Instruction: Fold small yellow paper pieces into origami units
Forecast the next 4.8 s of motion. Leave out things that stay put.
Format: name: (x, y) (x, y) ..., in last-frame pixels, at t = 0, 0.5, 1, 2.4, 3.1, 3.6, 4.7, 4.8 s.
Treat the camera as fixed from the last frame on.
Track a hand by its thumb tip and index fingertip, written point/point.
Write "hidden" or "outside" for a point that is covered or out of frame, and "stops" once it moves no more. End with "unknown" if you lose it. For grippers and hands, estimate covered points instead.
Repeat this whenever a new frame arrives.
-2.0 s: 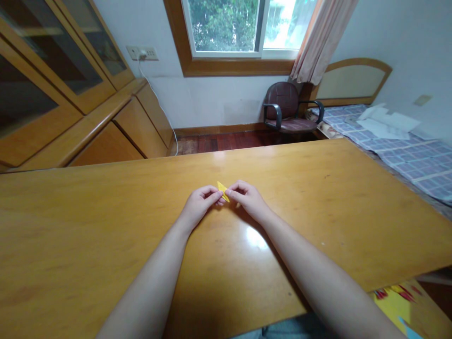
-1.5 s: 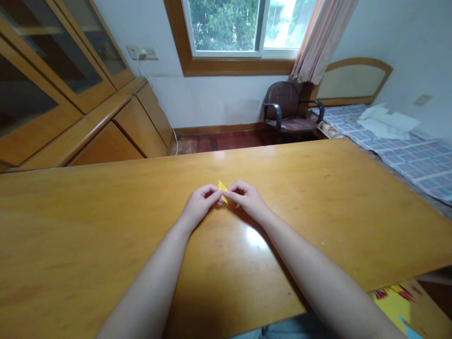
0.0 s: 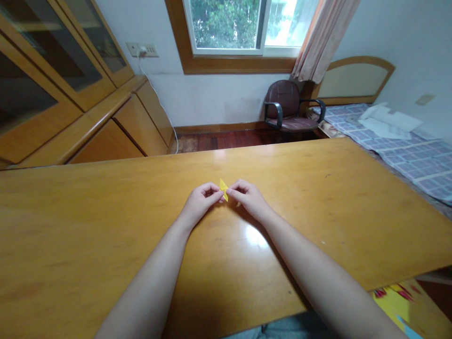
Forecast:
left hand: (226, 194)/(220, 196) (226, 194)/(219, 197) (226, 193)/(220, 196) (221, 189)/(213, 197) (218, 187)/(212, 196) (217, 186)/(211, 195) (220, 188)/(219, 198) (219, 187)/(218, 199)

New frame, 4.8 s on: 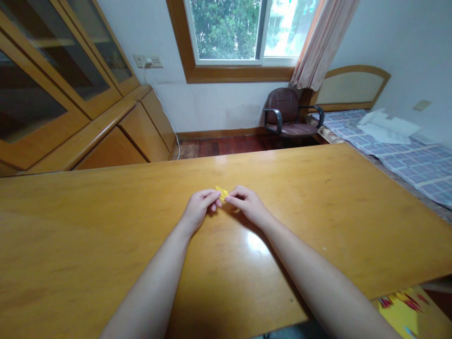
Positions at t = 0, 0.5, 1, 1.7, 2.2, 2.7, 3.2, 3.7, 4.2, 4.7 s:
left hand: (221, 193)/(220, 204) (221, 194)/(218, 201) (219, 193)/(216, 200) (221, 196)/(218, 202) (218, 192)/(217, 203) (215, 190)/(218, 203) (210, 186)/(216, 197) (223, 196)/(218, 204) stops

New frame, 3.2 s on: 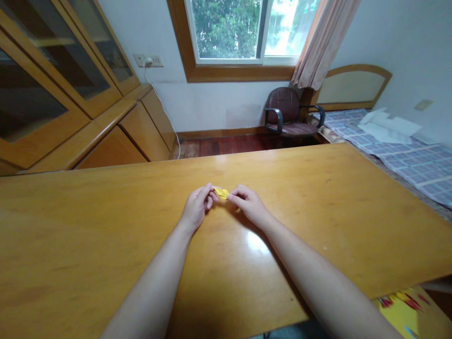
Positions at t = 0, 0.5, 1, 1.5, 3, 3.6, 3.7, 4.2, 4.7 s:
left hand: (211, 185)/(216, 196) (223, 195)/(218, 204) (222, 195)/(220, 204) (223, 195)/(220, 201) (222, 193)/(219, 200) (215, 186)/(219, 189) (212, 185)/(218, 185) (212, 185)/(217, 185) (212, 188)/(215, 184)

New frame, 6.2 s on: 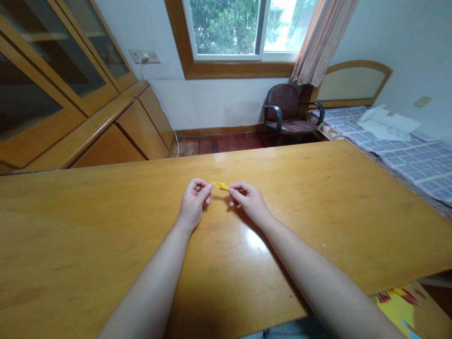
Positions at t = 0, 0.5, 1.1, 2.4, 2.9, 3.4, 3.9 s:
left hand: (212, 186)/(206, 187) (220, 191)/(218, 195) (220, 191)/(220, 195) (218, 190)/(213, 178) (220, 194)/(218, 181) (220, 194)/(218, 185) (224, 197)/(219, 194)

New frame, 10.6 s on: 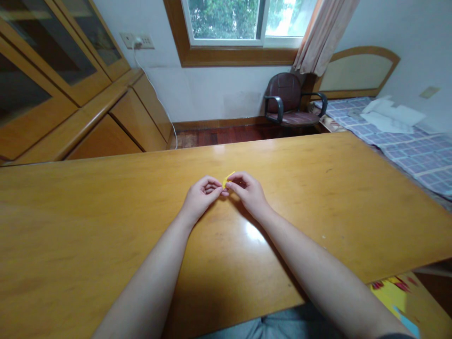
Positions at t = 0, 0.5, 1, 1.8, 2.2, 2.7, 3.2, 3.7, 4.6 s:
right hand: (228, 184)/(228, 182) (228, 184)/(228, 182) (228, 184)/(228, 182) (231, 181)/(228, 179) (227, 184)/(229, 181) (228, 184)/(229, 181) (227, 185)/(230, 181) (226, 185)/(233, 174) (229, 183)/(235, 173)

